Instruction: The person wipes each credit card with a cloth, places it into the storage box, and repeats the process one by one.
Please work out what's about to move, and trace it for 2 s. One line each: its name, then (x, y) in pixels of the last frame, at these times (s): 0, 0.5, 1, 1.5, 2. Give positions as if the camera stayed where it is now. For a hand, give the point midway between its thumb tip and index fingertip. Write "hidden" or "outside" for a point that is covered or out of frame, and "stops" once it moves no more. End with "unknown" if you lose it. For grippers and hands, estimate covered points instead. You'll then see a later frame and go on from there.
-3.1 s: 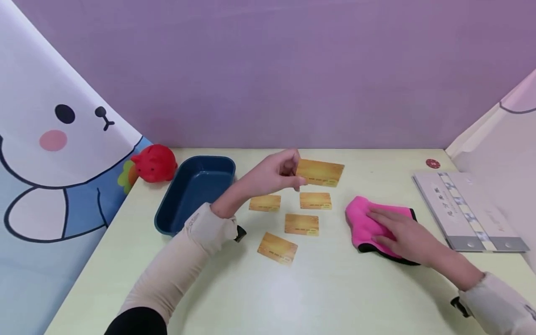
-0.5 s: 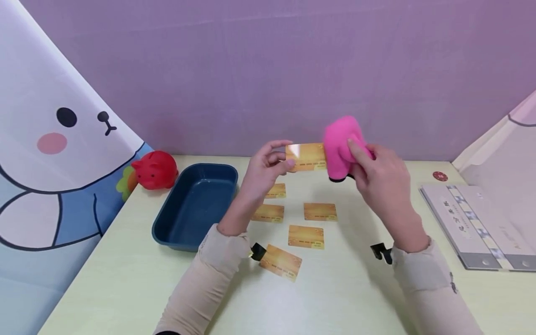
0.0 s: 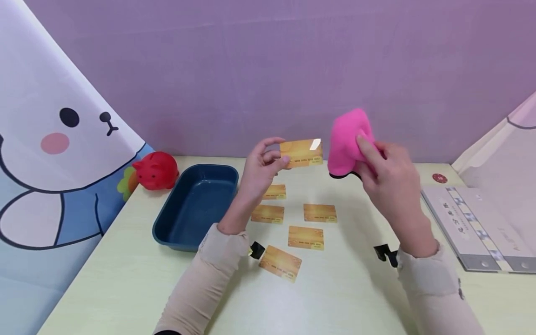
pink cloth with black trim: (350, 142) (326, 155) (324, 158) (346, 152) (358, 147)
left hand: (285, 148) (295, 155) (296, 158) (288, 153) (290, 154)
right hand: (356, 150) (329, 164) (326, 167) (352, 158) (364, 153)

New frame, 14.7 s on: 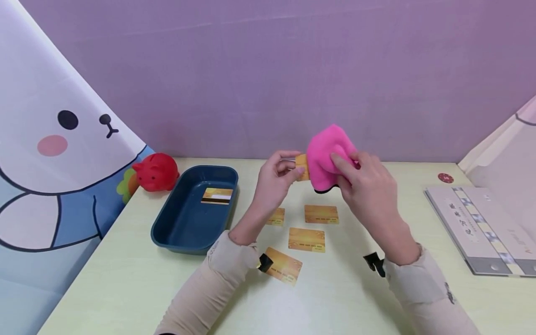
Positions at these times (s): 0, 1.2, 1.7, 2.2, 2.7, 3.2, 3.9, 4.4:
pink cloth with black trim: (330, 157) (366, 144) (365, 144) (338, 154) (329, 159) (335, 158) (346, 149) (328, 159)
gold credit card: (302, 167) (301, 155) (299, 152) (305, 165) (300, 166) (305, 165) (305, 160) (300, 165)
left hand: (301, 160) (288, 162) (285, 151) (300, 161) (301, 161) (299, 159) (290, 155) (299, 161)
right hand: (337, 164) (375, 149) (372, 150) (343, 161) (332, 168) (341, 162) (353, 156) (332, 165)

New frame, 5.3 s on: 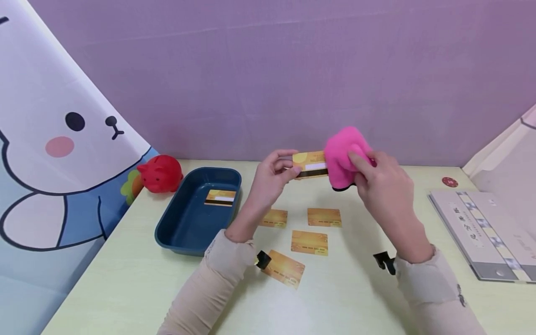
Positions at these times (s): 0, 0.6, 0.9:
pink cloth with black trim: (347, 158) (361, 153) (364, 151)
gold credit card: (311, 165) (297, 152) (254, 148)
left hand: (298, 160) (277, 147) (238, 140)
right hand: (356, 162) (370, 160) (373, 157)

